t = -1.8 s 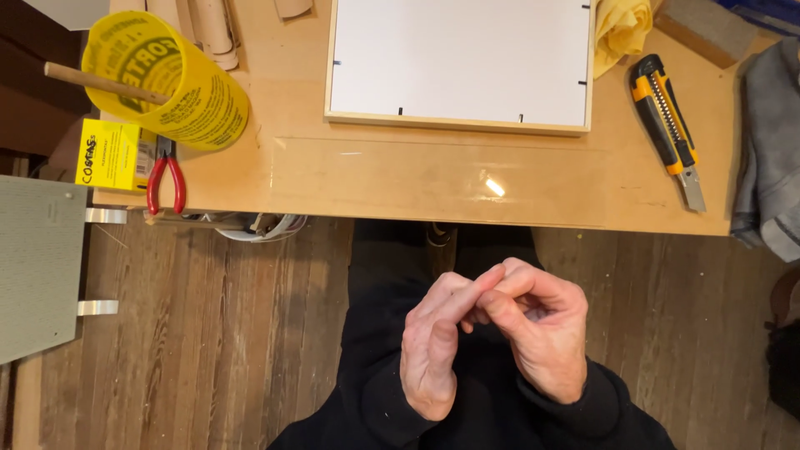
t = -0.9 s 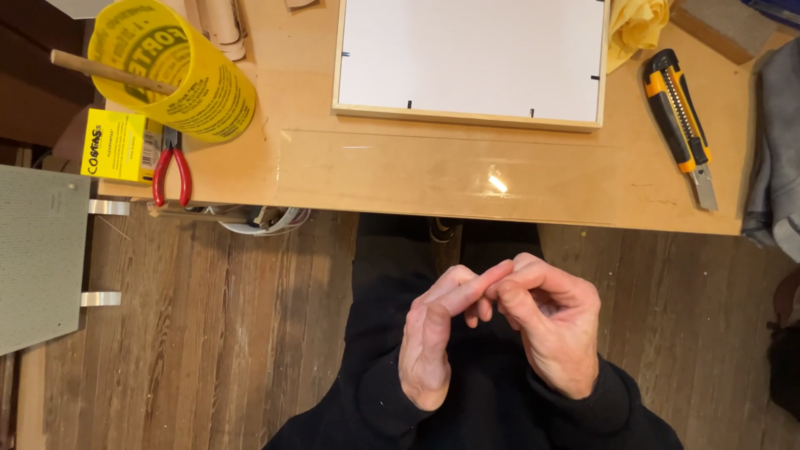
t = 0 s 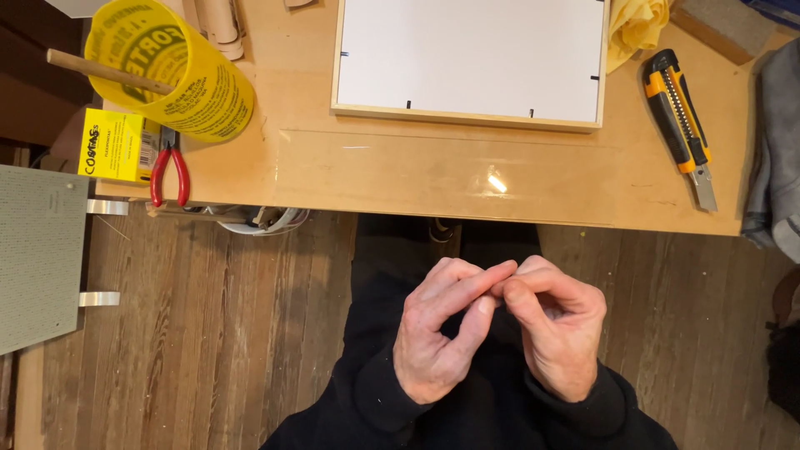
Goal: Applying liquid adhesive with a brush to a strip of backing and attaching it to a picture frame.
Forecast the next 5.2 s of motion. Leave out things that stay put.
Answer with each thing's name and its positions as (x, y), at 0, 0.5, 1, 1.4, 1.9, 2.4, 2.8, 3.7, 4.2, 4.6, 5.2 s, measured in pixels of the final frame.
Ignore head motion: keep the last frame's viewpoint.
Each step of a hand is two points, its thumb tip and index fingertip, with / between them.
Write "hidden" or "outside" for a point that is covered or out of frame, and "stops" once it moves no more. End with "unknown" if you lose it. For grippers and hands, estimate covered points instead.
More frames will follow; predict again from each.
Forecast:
left hand: (490, 300)/(508, 263) (501, 312)/(517, 264) (504, 288)/(507, 274) (478, 272)/(502, 287) (497, 296)/(506, 297) (497, 314)/(509, 300) (500, 318)/(507, 310) (463, 330)/(486, 298) (464, 333)/(482, 299) (478, 321)/(482, 293) (481, 307)/(485, 291)
right hand: (508, 286)/(502, 288) (510, 285)/(511, 293) (577, 329)/(496, 280) (576, 373)/(491, 288) (593, 405)/(501, 303) (615, 397)/(505, 305) (597, 431)/(505, 320) (638, 392)/(497, 307) (636, 389)/(497, 303) (565, 430)/(496, 297) (627, 405)/(501, 302)

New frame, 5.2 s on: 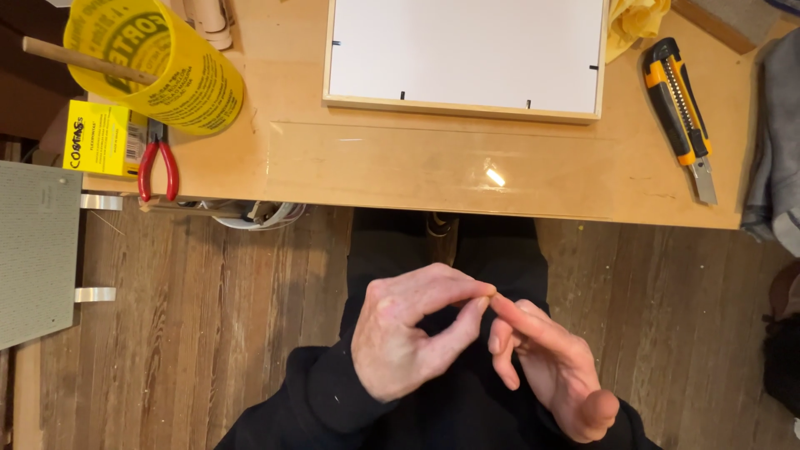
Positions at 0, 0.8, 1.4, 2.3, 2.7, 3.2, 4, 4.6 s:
left hand: (482, 306)/(486, 289) (465, 293)/(461, 288) (453, 287)/(467, 304) (484, 310)/(487, 326) (487, 315)/(491, 331) (487, 319)/(493, 322) (493, 311)/(494, 301) (489, 311)/(487, 287)
right hand: (629, 407)/(502, 300) (590, 361)/(499, 306) (550, 298)/(530, 336) (491, 308)/(481, 307) (514, 297)/(502, 316) (515, 330)/(522, 309) (504, 322)/(542, 322) (511, 305)/(527, 299)

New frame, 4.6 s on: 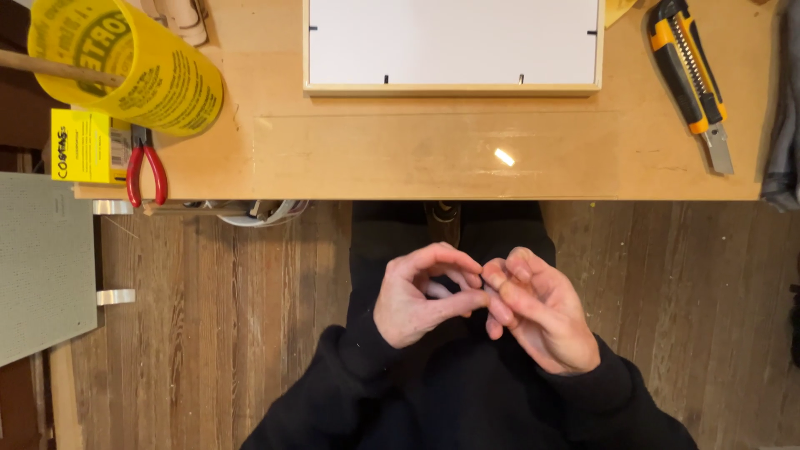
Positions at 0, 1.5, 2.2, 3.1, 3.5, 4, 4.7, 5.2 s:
brown paper backing strip: hidden hidden hidden outside outside (482, 21) (458, 68) (441, 63)
left hand: (480, 299)/(477, 276) (320, 375)/(380, 227) outside/(199, 227) outside outside (315, 9)/outside (374, 123)/(343, 61) (379, 119)/(351, 63)
right hand: (503, 292)/(520, 285) outside/(381, 312) (346, 427)/(318, 327) (500, 278)/(511, 287) (520, 241)/(516, 229) (642, 5)/outside (581, 48)/(605, 17) (563, 64)/(591, 26)

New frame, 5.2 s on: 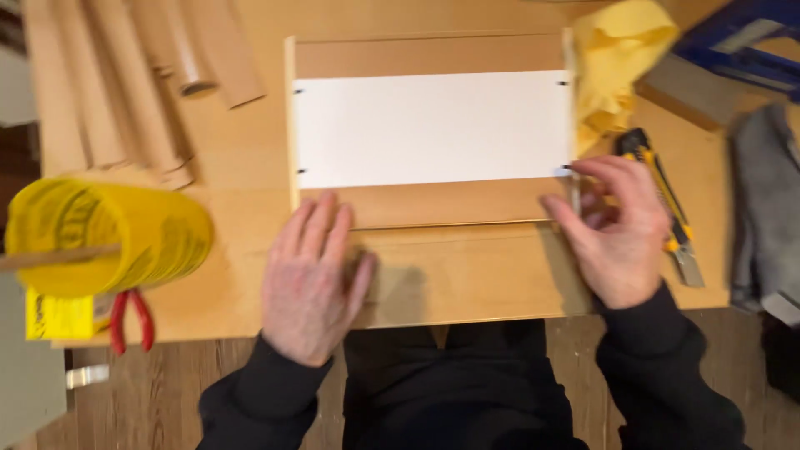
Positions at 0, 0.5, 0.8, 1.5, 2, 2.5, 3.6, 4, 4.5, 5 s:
yellow plastic cup: (108, 236) (108, 236) (108, 236) (108, 236) (108, 236) (108, 236) (108, 236) (108, 236) (108, 236) (129, 242)
brown paper backing strip: (435, 202) (421, 203) (419, 205) (457, 195) (437, 201) (440, 207) (417, 291) (441, 271) (420, 259) (420, 259)
left hand: (377, 257)/(345, 207) (369, 248)/(347, 201) (360, 246)/(346, 201) (324, 255)/(327, 212) (323, 244)/(334, 218) (315, 233)/(324, 219) (269, 340)/(274, 316) (277, 323)/(283, 298) (206, 346)/(181, 324) (173, 264)/(2, 292)
right hand: (551, 198)/(575, 168) (559, 213)/(574, 189) (557, 216)/(570, 189) (546, 217)/(560, 197) (558, 229)/(571, 178) (576, 238)/(576, 196) (607, 320)/(578, 274) (558, 311)/(560, 271) (563, 290)/(576, 258) (55, 290)/(47, 262)

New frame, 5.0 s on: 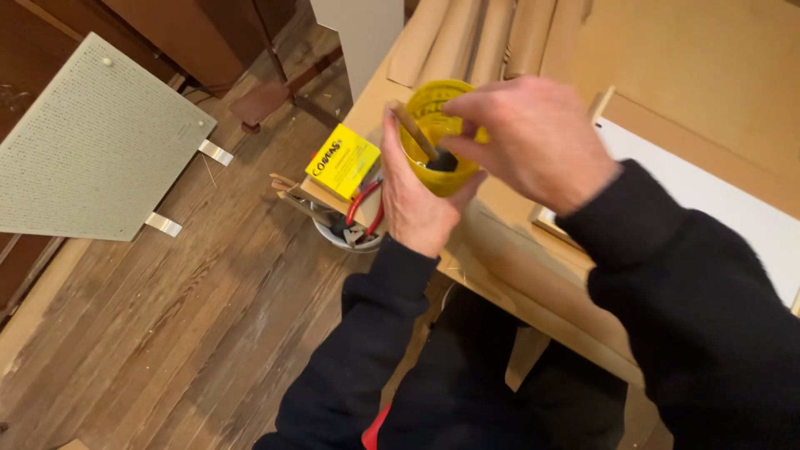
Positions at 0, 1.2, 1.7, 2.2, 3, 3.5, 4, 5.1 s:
yellow plastic cup: (446, 138) (458, 155) (461, 148) (440, 127) stops
foam brush with wooden handle: (425, 143) (459, 126) (471, 118) outside (782, 436) (778, 429) (770, 418) (690, 359)
brown paper backing strip: (544, 288) (544, 288) (544, 288) (544, 288) (602, 321) (606, 322) (610, 321) (598, 319)
left hand: (484, 176)/(386, 111) (475, 184)/(420, 117) (481, 180)/(421, 108) (478, 231)/(447, 197) (530, 298)/(538, 283) stops
right hand: (450, 139)/(456, 116) (449, 128)/(482, 124) (462, 114)/(492, 109) outside outside outside/(798, 434) outside/(792, 427) (692, 363)/(710, 357)

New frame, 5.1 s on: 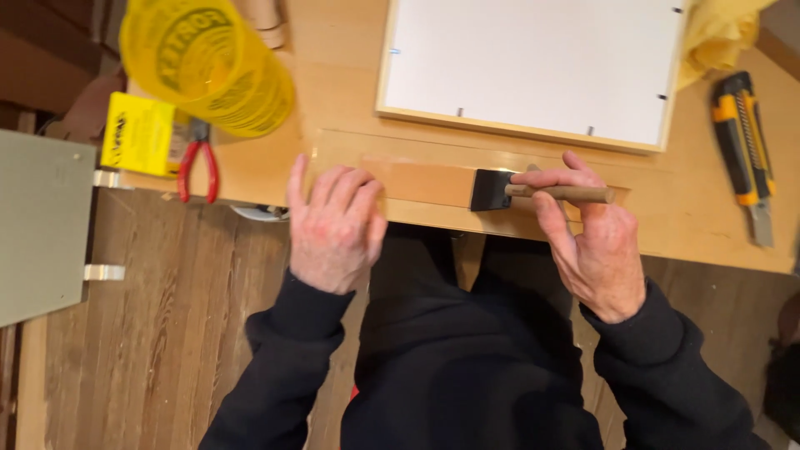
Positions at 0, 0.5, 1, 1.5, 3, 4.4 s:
foam brush with wooden handle: (535, 191) (692, 205) (446, 170) (617, 197) (732, 186) (424, 183)
brown paper backing strip: (488, 189) (494, 192) (496, 186) (480, 192) (513, 200) (471, 202)
left hand: (377, 206)/(376, 184) (388, 196)/(390, 184) (375, 200)/(374, 186) (384, 200)/(383, 188) (523, 257)/(507, 233) (565, 269)/(531, 223)
right hand: (538, 195)/(547, 181) (702, 200)/(688, 198) (453, 176)/(453, 161) (625, 195)/(614, 188) (752, 182)/(775, 165) (430, 192)/(426, 170)

